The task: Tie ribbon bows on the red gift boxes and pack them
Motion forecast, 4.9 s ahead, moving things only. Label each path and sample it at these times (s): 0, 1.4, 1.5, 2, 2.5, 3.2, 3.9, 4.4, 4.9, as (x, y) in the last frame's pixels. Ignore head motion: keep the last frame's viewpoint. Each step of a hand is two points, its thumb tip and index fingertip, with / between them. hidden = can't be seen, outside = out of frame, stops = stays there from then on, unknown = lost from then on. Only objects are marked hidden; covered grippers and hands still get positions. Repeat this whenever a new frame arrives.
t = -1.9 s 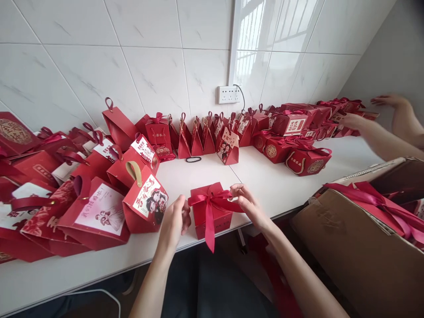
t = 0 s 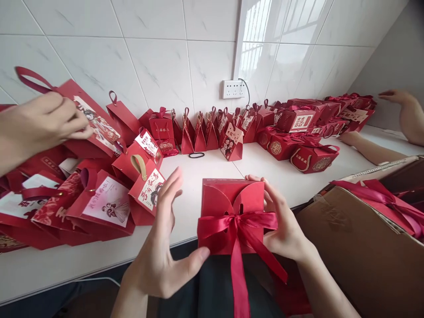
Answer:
square red gift box with ribbon bow: (232, 216) (232, 215) (233, 216) (237, 216) (237, 215) (236, 213) (239, 201) (257, 198) (267, 201)
left hand: (212, 249)/(189, 183) (234, 247)/(247, 252) (238, 251)/(250, 257) (237, 260)/(255, 262) (238, 261)/(256, 262) (238, 257)/(253, 259) (236, 229)/(252, 231) (257, 221)/(273, 221) (272, 232)/(287, 235)
right hand: (239, 237)/(263, 181) (242, 235)/(259, 180) (244, 234)/(261, 180) (245, 243)/(268, 179) (244, 241)/(268, 181) (244, 241)/(268, 180) (246, 228)/(269, 176) (260, 222)/(292, 172) (269, 226)/(304, 177)

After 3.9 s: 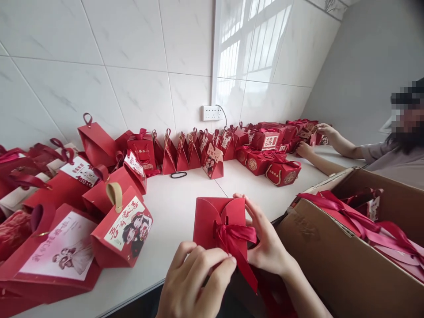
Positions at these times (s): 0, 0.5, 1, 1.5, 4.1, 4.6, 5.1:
square red gift box with ribbon bow: (221, 226) (237, 220) (246, 223) (238, 227) (230, 233) stops
left hand: (218, 259)/(234, 259) (238, 247)/(253, 244) (252, 257)/(265, 258) (237, 258)/(253, 270) (227, 270)/(249, 284) (235, 265)/(248, 281) unknown
right hand: (230, 254)/(246, 197) (243, 245)/(265, 192) (251, 249)/(275, 197) (244, 253)/(268, 196) (242, 255)/(261, 199) (246, 248)/(263, 198) (245, 248)/(262, 198)

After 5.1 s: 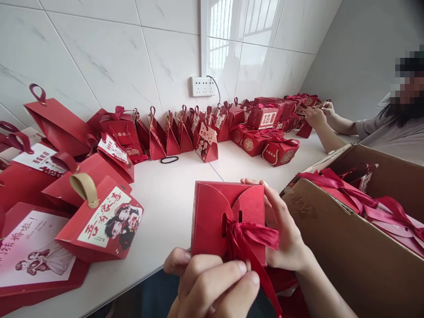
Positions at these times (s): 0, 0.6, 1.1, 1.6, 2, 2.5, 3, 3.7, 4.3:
square red gift box with ribbon bow: (229, 225) (269, 177) (264, 184) (267, 195) (296, 194) (304, 199) (306, 202) (308, 204) (398, 190)
right hand: (243, 237)/(264, 183) (302, 183)/(271, 176) (288, 195)/(269, 171) (264, 220)/(318, 170) (286, 220)/(363, 174) (300, 224)/(371, 176) (305, 224)/(384, 180) (308, 225)/(389, 181) outside/(368, 184)

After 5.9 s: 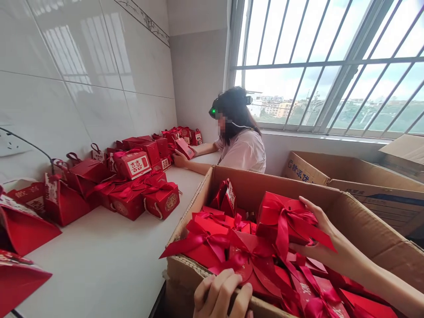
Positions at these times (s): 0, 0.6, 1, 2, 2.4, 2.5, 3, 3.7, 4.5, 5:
square red gift box with ribbon bow: (285, 221) (266, 210) (229, 203) (264, 241) (282, 262) (288, 268) (288, 268) hidden hidden hidden
left hand: (242, 297)/(249, 286) (247, 304)/(249, 285) (250, 304)/(249, 286) (237, 289)/(243, 281) unknown
right hand: (290, 235)/(298, 197) (266, 217)/(272, 186) (234, 213)/(241, 182) unknown

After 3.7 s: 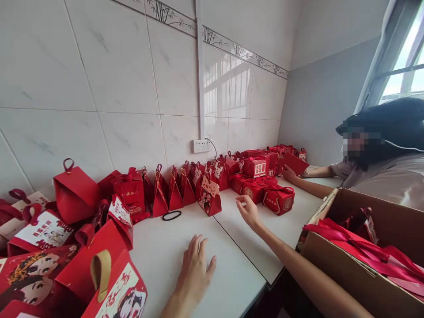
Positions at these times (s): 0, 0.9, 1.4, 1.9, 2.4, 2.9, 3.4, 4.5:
triangular red box with cartoon couple and gold loop: (116, 295) outside (158, 250) (138, 228) (142, 223) stops
square red gift box with ribbon bow: (252, 190) (252, 190) (252, 190) (252, 190) (252, 190) (241, 199) (171, 294) (180, 254)
left hand: (208, 258)/(209, 244) (211, 270)/(211, 249) unknown
right hand: (236, 201)/(234, 202) outside/(113, 282) (176, 240)/(177, 246) (158, 239)/(156, 226) (247, 197)/(245, 187) (239, 203)/(246, 187) (186, 226)/(178, 225) (189, 269)/(175, 221)

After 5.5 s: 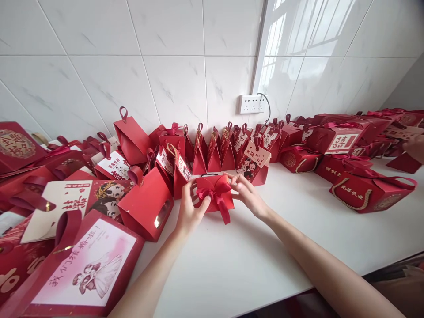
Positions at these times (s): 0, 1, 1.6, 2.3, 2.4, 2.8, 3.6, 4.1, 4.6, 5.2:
square red gift box with ribbon bow: (213, 193) (218, 192) (218, 191) (218, 190) (218, 191) (219, 189) (223, 190) (223, 189) (224, 189) (221, 187)
left hand: (208, 196)/(197, 182) (206, 195)/(205, 196) (203, 192)/(201, 198) (201, 190)/(200, 200) (200, 190)/(200, 198) (208, 192)/(204, 195) (214, 197)/(208, 196) (219, 199)/(210, 210) (230, 217)/(227, 229) (215, 219)/(206, 225)
right hand: (236, 182)/(232, 188) (229, 185)/(235, 192) (229, 187)/(233, 194) (230, 182)/(236, 195) (230, 182)/(235, 194) (230, 181)/(236, 192) (224, 194)/(224, 191) (226, 191)/(226, 191) stops

